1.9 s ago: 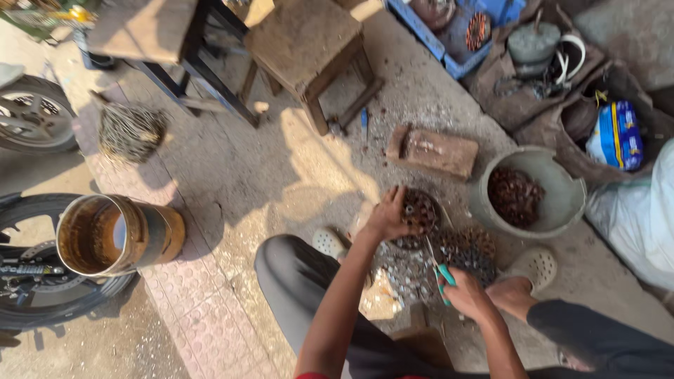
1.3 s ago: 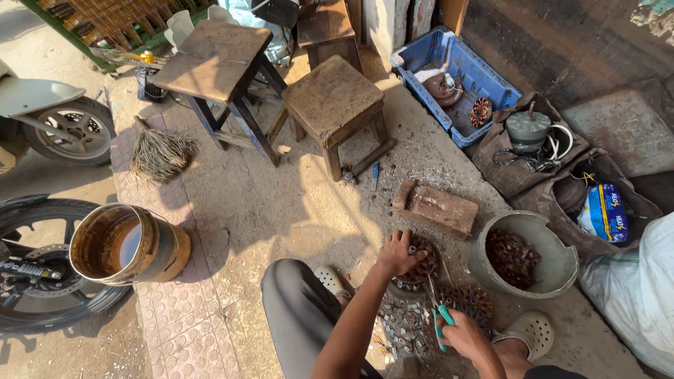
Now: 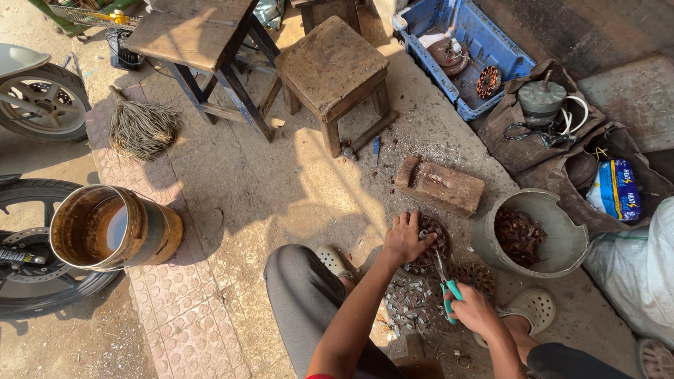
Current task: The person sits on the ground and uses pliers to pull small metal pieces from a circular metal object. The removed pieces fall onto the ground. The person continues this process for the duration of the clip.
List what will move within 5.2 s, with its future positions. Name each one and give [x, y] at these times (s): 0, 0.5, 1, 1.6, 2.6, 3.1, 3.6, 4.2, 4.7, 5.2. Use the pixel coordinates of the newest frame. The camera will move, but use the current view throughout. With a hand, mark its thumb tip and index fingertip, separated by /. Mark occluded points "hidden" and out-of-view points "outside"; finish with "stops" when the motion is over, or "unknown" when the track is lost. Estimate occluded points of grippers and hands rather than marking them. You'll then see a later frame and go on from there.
teal-handled pliers: [447, 286] [449, 289] [453, 291] [452, 303] [449, 296] [445, 300] [444, 299] [444, 300] [444, 302] [455, 309]
left hand: [438, 236]/[413, 210] [441, 238]/[416, 211] [442, 247]/[420, 216] [443, 249]/[423, 220] [442, 245]/[423, 219] [441, 247]/[420, 218] [439, 245]/[424, 216] [433, 244]/[427, 219] stops
right hand: [457, 305]/[450, 301] [456, 304]/[452, 304] [455, 295]/[459, 287] [458, 313]/[459, 301] [448, 302]/[451, 288] [435, 310]/[451, 285] [440, 324]/[436, 314] [448, 319]/[450, 296] [440, 322]/[447, 314] [458, 333]/[442, 319]

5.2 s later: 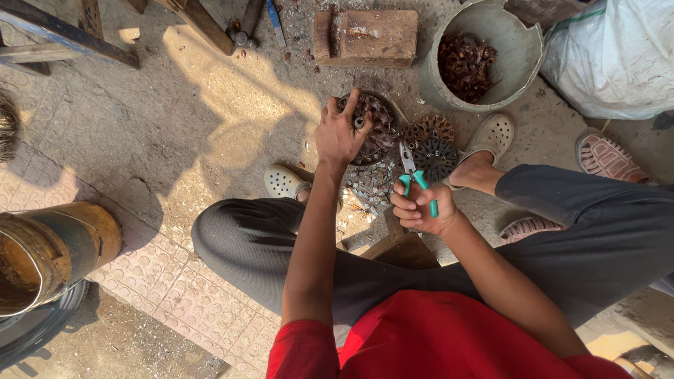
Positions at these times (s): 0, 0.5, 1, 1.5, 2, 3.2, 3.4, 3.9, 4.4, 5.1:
teal-handled pliers: [413, 177] [459, 137] [440, 173] [408, 146] [385, 174] [398, 190] [390, 191] [394, 180] [388, 175] [389, 161]
round motor stator with copper coils: [370, 126] [356, 129] [352, 129] [352, 126] [351, 124] [362, 127] [361, 127] [362, 127] [359, 126] [360, 120]
small copper coil piece: [403, 140] [486, 96] hidden hidden hidden hidden hidden hidden hidden hidden
left hand: [368, 116]/[355, 90] [360, 114]/[345, 89] [352, 113]/[339, 87] [352, 108]/[333, 80] [356, 106]/[333, 83] [364, 125]/[348, 95] [364, 127]/[351, 93] [366, 125]/[351, 94] [369, 113]/[349, 90] [372, 107]/[355, 85]
right hand: [422, 199]/[403, 191] [441, 158]/[434, 134] [422, 186]/[424, 176] [406, 171]/[397, 147] [391, 201]/[377, 179] [403, 217]/[389, 194] [394, 215]/[383, 199] [401, 199]/[395, 187] [389, 181]/[388, 175] [383, 168]/[383, 169]

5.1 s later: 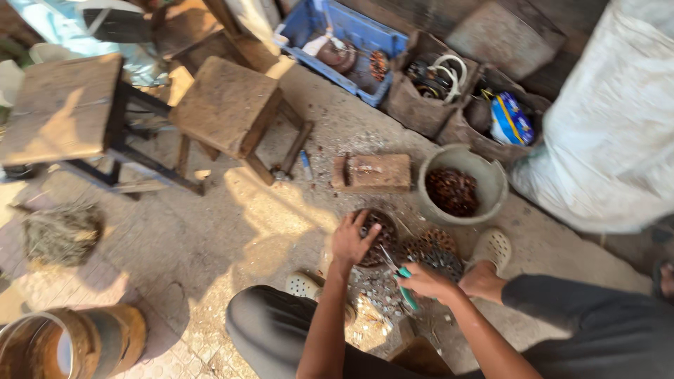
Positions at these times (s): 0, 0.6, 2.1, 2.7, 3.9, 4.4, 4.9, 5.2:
teal-handled pliers: [400, 273] [404, 271] [393, 289] [392, 290] [469, 253] [412, 277] [409, 287] [403, 286]
small copper coil piece: hidden hidden hidden [380, 261] [474, 223] hidden hidden hidden
left hand: [380, 225]/[367, 209] [379, 227]/[371, 212] [376, 231]/[372, 216] [378, 232]/[373, 217] [372, 231]/[363, 213] [367, 236]/[360, 235] [371, 233]/[355, 212] [381, 231]/[357, 208]
right hand: [394, 279]/[395, 281] [420, 285]/[414, 264] [406, 306]/[406, 272] [406, 311]/[383, 299] [463, 275]/[455, 255] [421, 297]/[415, 288] [416, 298]/[416, 288] [413, 299]/[411, 283]

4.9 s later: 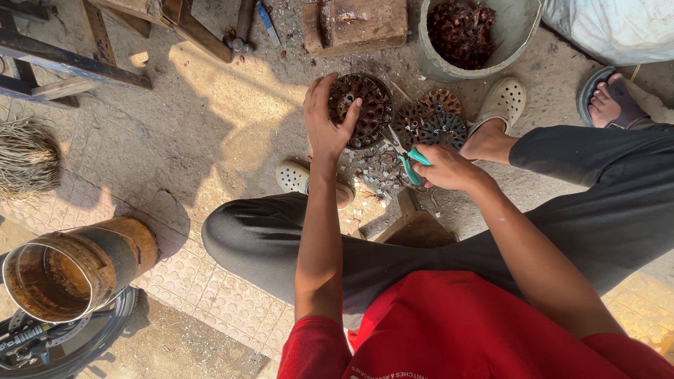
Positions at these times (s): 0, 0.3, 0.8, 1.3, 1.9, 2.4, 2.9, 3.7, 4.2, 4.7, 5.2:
teal-handled pliers: [406, 156] [400, 156] [395, 153] [391, 157] [389, 158] [397, 152] [483, 86] [434, 146] [432, 154] [430, 162] [422, 168]
small copper coil piece: hidden hidden hidden hidden [372, 122] [367, 133] [493, 41] hidden hidden hidden hidden
left hand: [359, 100]/[336, 76] [370, 96]/[338, 70] [369, 93]/[339, 70] [368, 93]/[341, 72] [367, 94]/[342, 73] [364, 92]/[342, 73] [359, 103]/[344, 92] [372, 76]/[366, 64] unknown
right hand: [415, 167]/[414, 156] [411, 168]/[408, 152] [401, 163]/[405, 154] [390, 161]/[394, 157] [398, 175]/[378, 169] [414, 168]/[410, 145] [478, 114]/[465, 91] [426, 177]/[419, 150] [426, 181]/[424, 169] [425, 192]/[419, 163] [436, 185]/[415, 168]

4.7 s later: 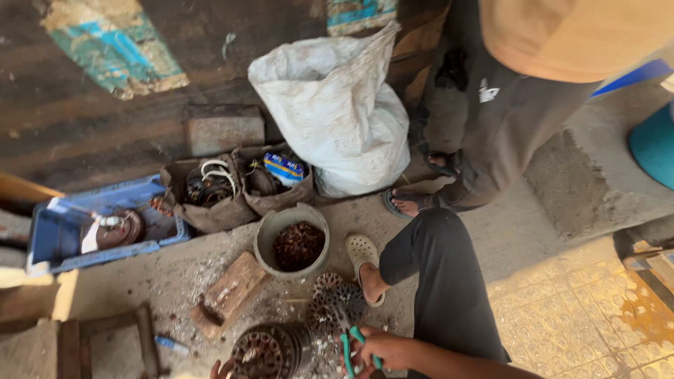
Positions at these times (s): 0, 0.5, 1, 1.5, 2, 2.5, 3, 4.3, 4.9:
teal-handled pliers: [350, 335] [344, 347] [327, 346] [320, 346] outside outside [323, 375] [327, 358] outside
round motor stator with copper coils: [263, 355] [270, 354] [271, 352] [276, 353] [284, 347] [277, 350] [271, 354] stops
left hand: [232, 367]/[213, 351] [233, 370]/[224, 369] [240, 353]/[238, 351] [253, 347]/[249, 352] [260, 346]/[260, 355] [253, 345]/[254, 352] [244, 358]/[237, 364] [254, 349]/[238, 371] [256, 350]/[239, 372]
right hand: [366, 361]/[344, 342] [362, 351]/[341, 352] [344, 347]/[334, 339] [338, 342]/[333, 336] outside outside outside [346, 365]/[336, 352] outside

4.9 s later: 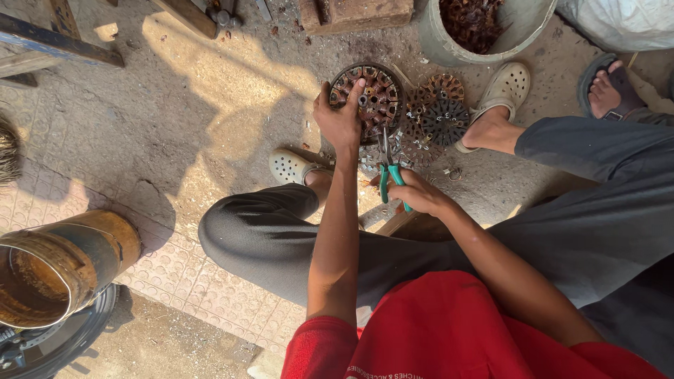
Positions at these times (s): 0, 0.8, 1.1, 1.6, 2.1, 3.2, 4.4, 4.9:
teal-handled pliers: [390, 168] [390, 161] [394, 158] [403, 157] [401, 156] [405, 160] [529, 40] [481, 110]
small copper coil piece: hidden hidden hidden [383, 119] [376, 126] [379, 131] hidden [484, 70]
right hand: [392, 193]/[374, 180] [397, 182]/[380, 174] [395, 186]/[404, 143] [407, 183]/[385, 172] [396, 169]/[406, 176] [405, 177]/[414, 175] [509, 62]/[522, 47] [475, 125]/[470, 114]

